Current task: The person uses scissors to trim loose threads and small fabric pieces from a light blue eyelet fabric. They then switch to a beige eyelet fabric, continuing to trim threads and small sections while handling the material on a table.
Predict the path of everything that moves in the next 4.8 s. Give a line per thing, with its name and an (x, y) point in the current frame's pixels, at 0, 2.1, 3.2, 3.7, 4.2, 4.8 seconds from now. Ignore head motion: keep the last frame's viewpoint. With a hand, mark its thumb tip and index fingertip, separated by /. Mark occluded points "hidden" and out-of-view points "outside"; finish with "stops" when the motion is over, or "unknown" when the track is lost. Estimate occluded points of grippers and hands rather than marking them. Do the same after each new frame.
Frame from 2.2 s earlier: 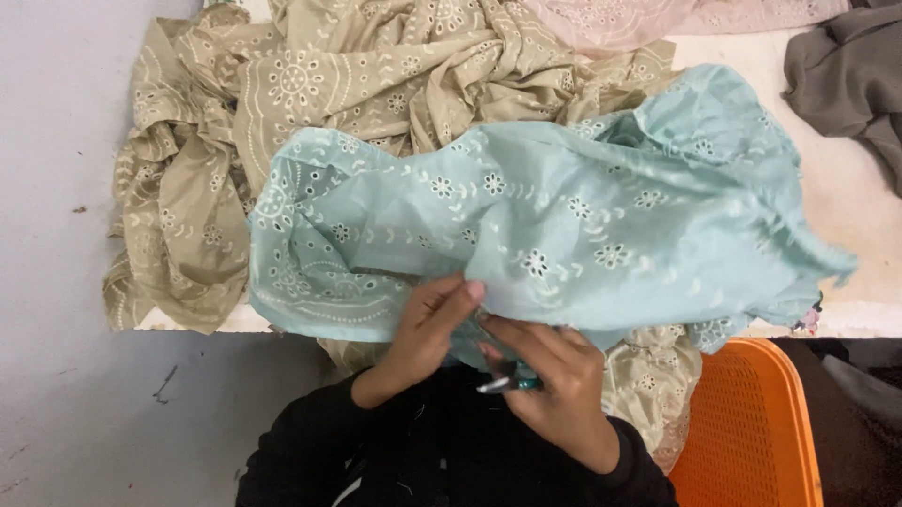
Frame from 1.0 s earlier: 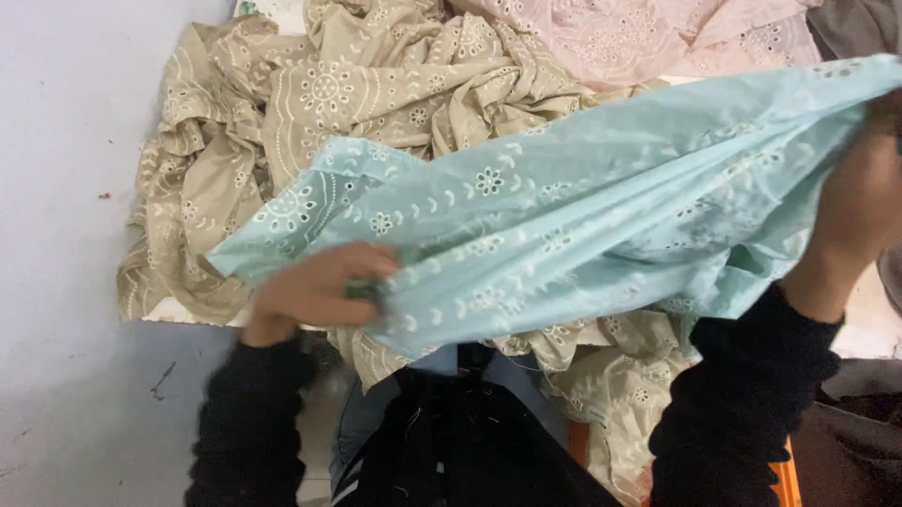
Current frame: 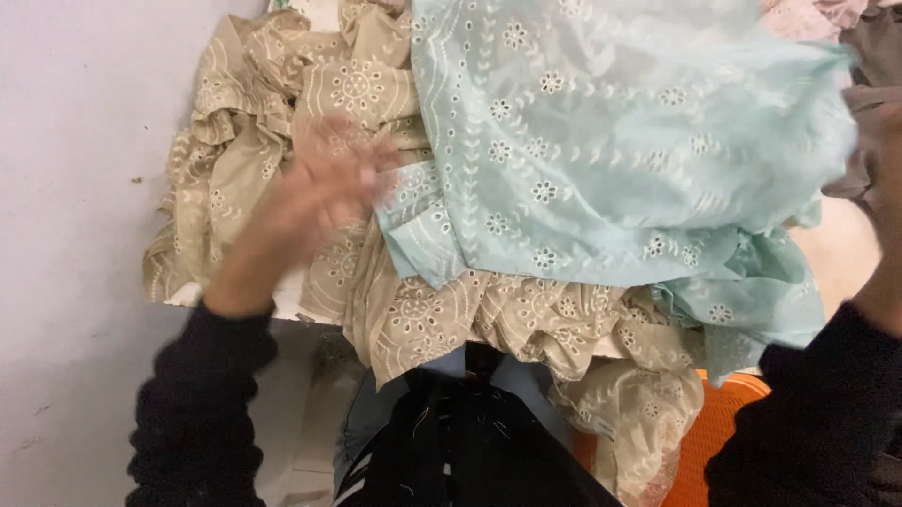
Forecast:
light blue eyelet garment: (620, 162) (588, 128) (593, 176) (586, 179) stops
teal-handled thread snips: hidden (791, 92) (575, 276) (568, 307) (537, 284) (534, 285)
left hand: (398, 177)/(369, 143) (360, 15)/outside (526, 257)/(516, 224) (534, 274)/(520, 236) (526, 283)/(530, 251) (522, 283)/(535, 258)
right hand: (859, 118)/(830, 120) (825, 21)/(862, 2) (537, 261)/(534, 255) (532, 294)/(556, 268) (537, 279)/(548, 282) (535, 283)/(545, 291)

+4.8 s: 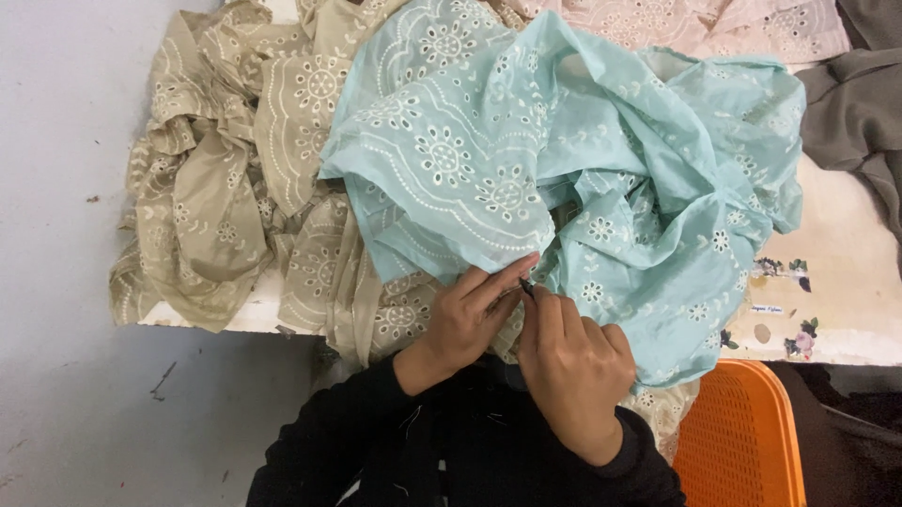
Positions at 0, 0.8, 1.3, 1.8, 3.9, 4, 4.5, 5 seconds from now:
light blue eyelet garment: (578, 176) (574, 170) (576, 169) hidden (602, 163) (593, 169) stops
teal-handled thread snips: (530, 292) (529, 291) (585, 299) (650, 315) hidden (813, 205) (505, 273) (437, 283)
left hand: (518, 286)/(530, 262) (520, 287)/(517, 247) (448, 225)/(450, 206) unknown
right hand: (531, 289)/(541, 297) (529, 289)/(543, 296) (558, 286)/(599, 272) (617, 303)/(624, 286) unknown

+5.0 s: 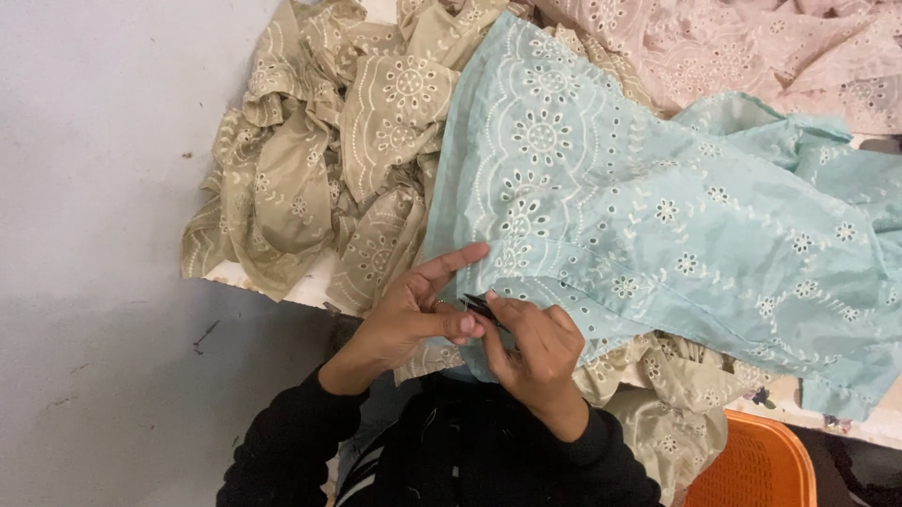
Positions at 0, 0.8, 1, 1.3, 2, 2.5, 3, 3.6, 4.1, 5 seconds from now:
light blue eyelet garment: (662, 225) (640, 230) (641, 231) (639, 226) (647, 224) (643, 225) (640, 226) (644, 223) (586, 197) (560, 200)
teal-handled thread snips: (485, 310) (492, 326) (494, 330) (496, 335) (556, 365) (510, 432) (517, 368) (504, 335) (660, 413) (829, 300)
left hand: (475, 330)/(481, 259) (347, 269)/(319, 231) (452, 316)/(422, 253) (466, 316)/(441, 256) (468, 330)/(450, 293) (431, 297)/(445, 284) (472, 365)/(481, 358) (489, 346)/(480, 319) outside (546, 276)/(571, 216)
right hand: (476, 313)/(484, 301) (497, 327)/(484, 319) (483, 326)/(473, 323) (484, 337)/(498, 320) (530, 345)/(518, 342) (519, 373)/(486, 386) (494, 362)/(514, 345) (503, 338)/(520, 325) (637, 366)/(677, 375) (798, 306)/(821, 265)

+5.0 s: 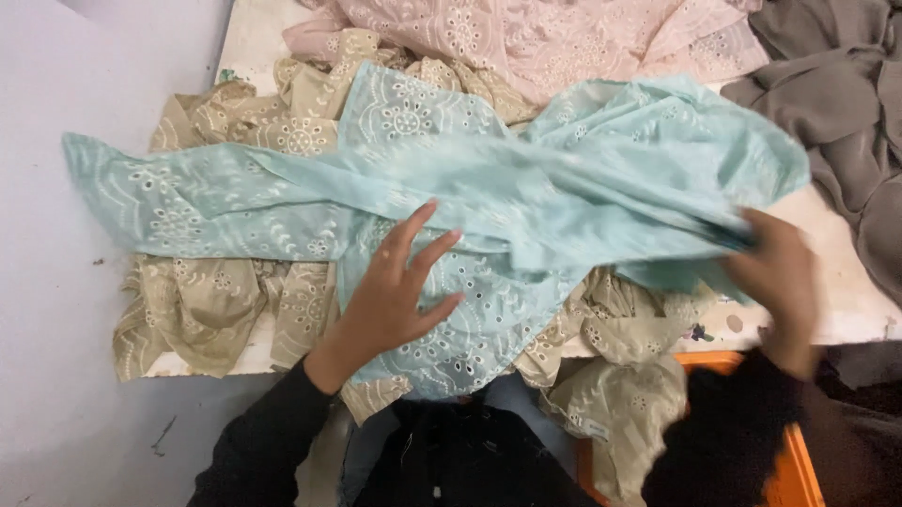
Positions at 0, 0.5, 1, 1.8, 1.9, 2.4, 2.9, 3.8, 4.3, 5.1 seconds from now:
teal-handled thread snips: (736, 237) hidden hidden (556, 271) (565, 254) (715, 269) (578, 254) (595, 294) (584, 309) (450, 289)
beige eyelet garment: (197, 289) (197, 289) (197, 289) (186, 264) (211, 260) (289, 297) (265, 234) (335, 168) (333, 248) (364, 260)
pile of beige eyelet fabric: (578, 310) (578, 310) (578, 310) (476, 212) (501, 197) (556, 191) (581, 187) (601, 272) stops
left hand: (465, 289)/(463, 231) (452, 315)/(412, 240) (432, 323)/(401, 259) (324, 203)/(261, 173) (374, 203)/(319, 169) (388, 304)/(374, 257) (152, 185)/(101, 164) (228, 197)/(165, 145) (307, 306)/(219, 227) (461, 420)/(478, 369)

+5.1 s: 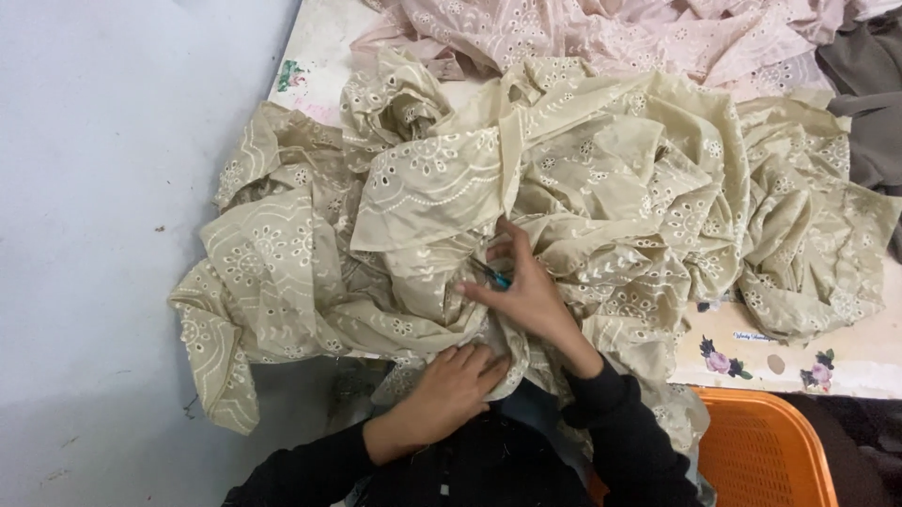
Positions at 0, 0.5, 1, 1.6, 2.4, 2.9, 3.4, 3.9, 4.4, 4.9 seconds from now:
teal-handled thread snips: (495, 276) (504, 196) (503, 221) (500, 257) (525, 366) (449, 366) (444, 428) (509, 363) (521, 341) (518, 328)
beige eyelet garment: (416, 239) (419, 236) (485, 202) (465, 228) (454, 242) (449, 255) (423, 264) (447, 274) (450, 272) (453, 269)
left hand: (485, 410)/(508, 361) (444, 426)/(471, 431) (289, 259)/(283, 260) (387, 360)/(368, 323) (417, 306)/(402, 294) (408, 367)/(418, 345) (152, 210)/(148, 172) (422, 299)/(410, 238) (451, 354)/(416, 264) (469, 359)/(455, 303)
right hand: (459, 288)/(500, 218) (487, 189)/(490, 159) (769, 142)/(830, 118) (465, 274)/(470, 252) (467, 349)/(470, 359) (456, 354)/(429, 356) (475, 401)/(430, 403) (464, 369)/(462, 330) (476, 346)/(480, 284) (473, 327)/(466, 302)

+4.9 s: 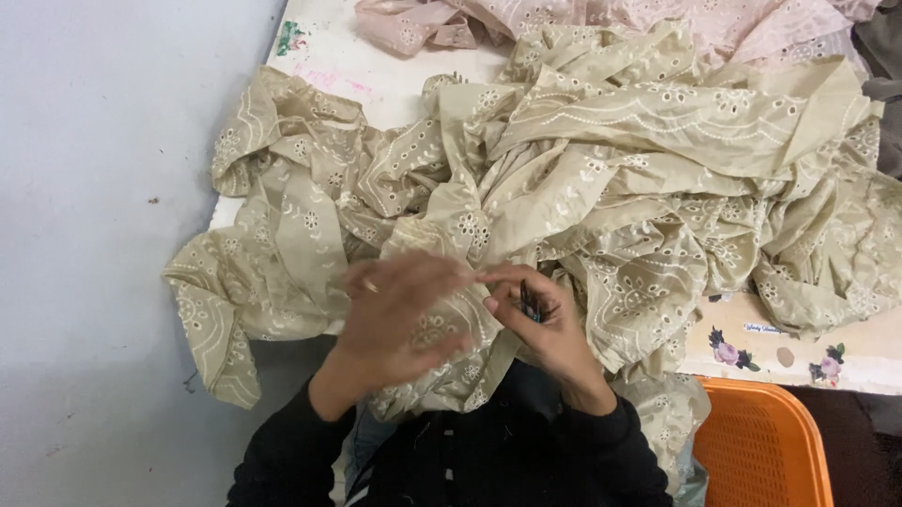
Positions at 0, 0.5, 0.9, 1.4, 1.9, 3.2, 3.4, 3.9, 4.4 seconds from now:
teal-handled thread snips: (530, 303) (544, 313) (525, 331) (517, 331) (528, 334) (519, 344) (514, 342) stops
left hand: (479, 333)/(467, 274) (479, 325)/(453, 311) (463, 317)/(438, 305) (468, 327)/(444, 305) (469, 350)/(462, 357) (468, 370)/(466, 367) (471, 373)/(468, 369) stops
right hand: (483, 300)/(478, 274) (500, 300)/(500, 278) (499, 330)/(513, 314) (487, 332)/(506, 305) (494, 340)/(512, 308) (491, 337)/(506, 326) (488, 338)/(501, 323) (489, 340)/(501, 326) (488, 340)/(502, 331)

